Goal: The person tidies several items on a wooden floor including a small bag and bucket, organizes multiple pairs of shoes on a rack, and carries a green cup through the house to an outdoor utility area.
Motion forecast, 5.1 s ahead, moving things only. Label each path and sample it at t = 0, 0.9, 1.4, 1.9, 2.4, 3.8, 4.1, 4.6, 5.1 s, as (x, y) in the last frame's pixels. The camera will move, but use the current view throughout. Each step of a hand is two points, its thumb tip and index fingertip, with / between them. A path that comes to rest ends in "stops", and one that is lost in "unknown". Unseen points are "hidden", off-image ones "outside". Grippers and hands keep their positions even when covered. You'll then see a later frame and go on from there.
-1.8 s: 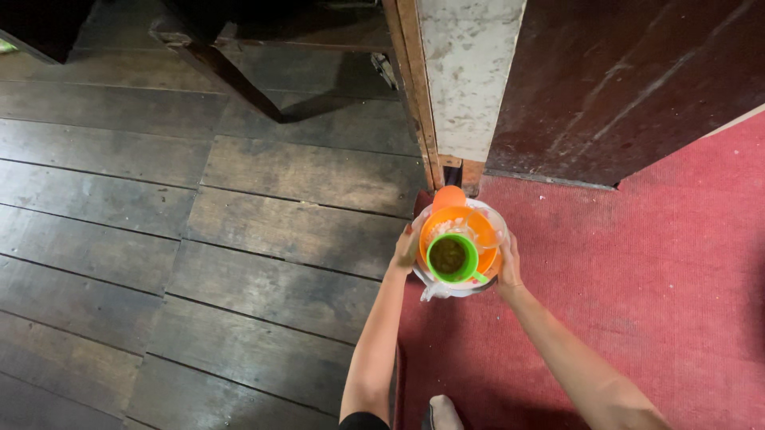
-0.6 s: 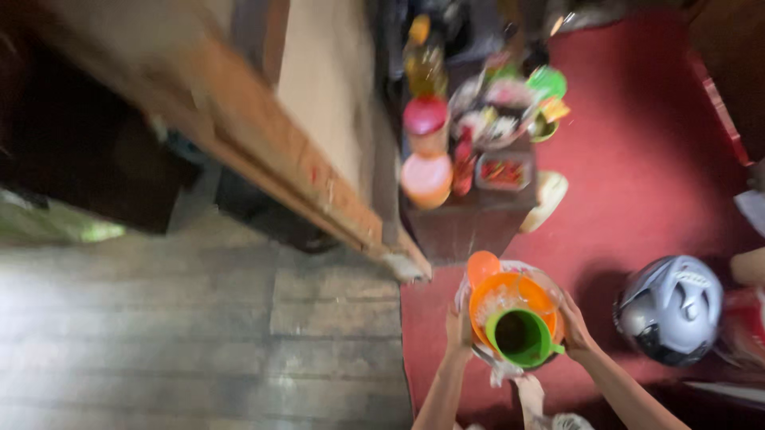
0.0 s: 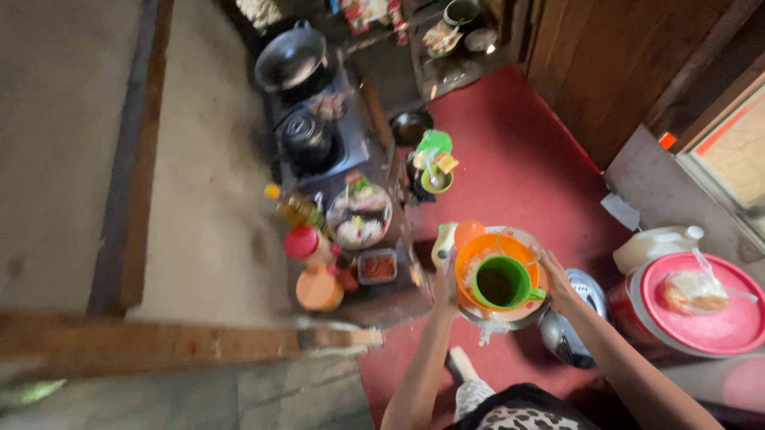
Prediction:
stack of dishes (white plate, orange bowl, green cup): (498, 276) (520, 51) outside outside outside (428, 11) (426, 5) stops
left hand: (452, 254)/(459, 248) (485, 64)/(493, 70) (471, 8)/(473, 30) outside outside (420, 38)/(423, 46) (413, 35)/(419, 40) outside outside
right hand: (537, 250)/(532, 249) (552, 57)/(546, 70) outside/(528, 1) outside outside (439, 15)/(440, 22) (443, 12)/(446, 16) outside outside

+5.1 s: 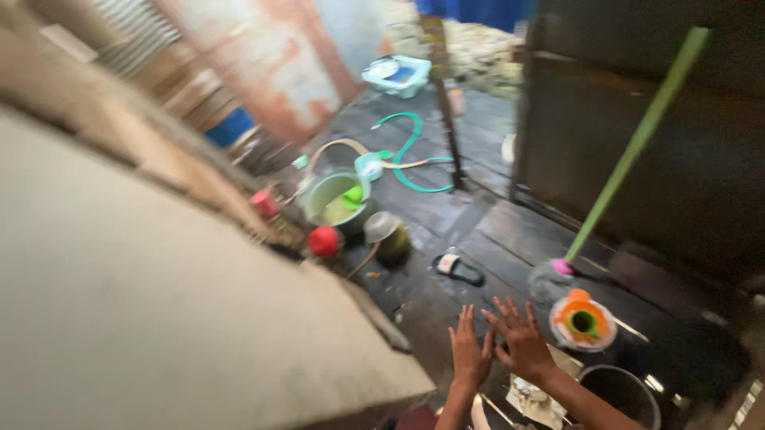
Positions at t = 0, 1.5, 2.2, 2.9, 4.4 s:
left hand: (492, 331)/(471, 306) outside outside outside outside
right hand: (495, 342)/(484, 306) outside outside outside outside

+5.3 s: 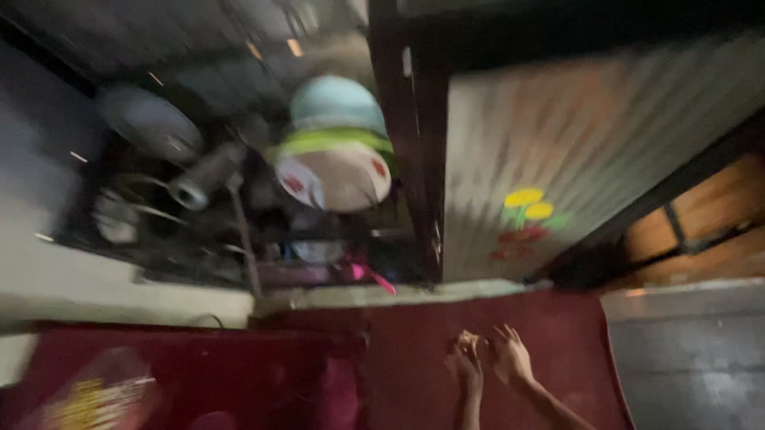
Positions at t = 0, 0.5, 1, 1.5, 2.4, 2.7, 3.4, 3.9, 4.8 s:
small tan scrap: (467, 340) (536, 221) hidden hidden hidden hidden hidden hidden hidden
small blue-white wrapper: (528, 271) (601, 190) outside (674, 15) hidden hidden hidden hidden hidden
left hand: (453, 328)/(463, 333) (572, 208)/(550, 190) outside outside outside outside outside outside unknown
right hand: (485, 340)/(489, 326) (621, 206)/(628, 185) outside (727, 32)/outside outside outside outside outside unknown

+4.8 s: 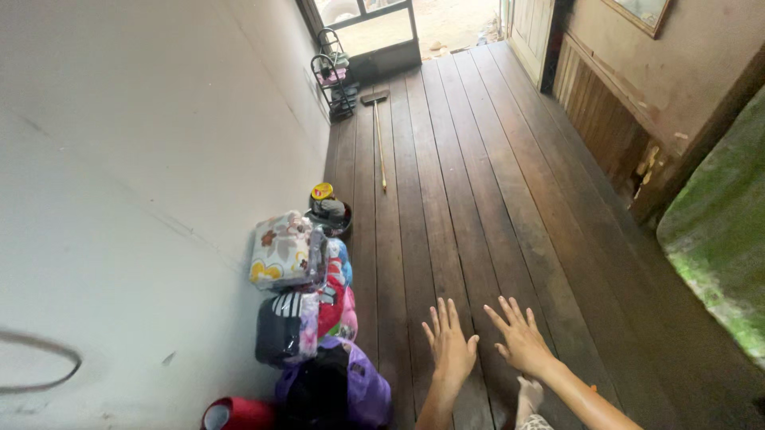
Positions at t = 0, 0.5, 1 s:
left hand: (475, 338)/(446, 300) (449, 216)/(420, 196) (401, 162)/(379, 147)
right hand: (498, 348)/(485, 304) (463, 209)/(448, 182) (417, 158)/(404, 138)

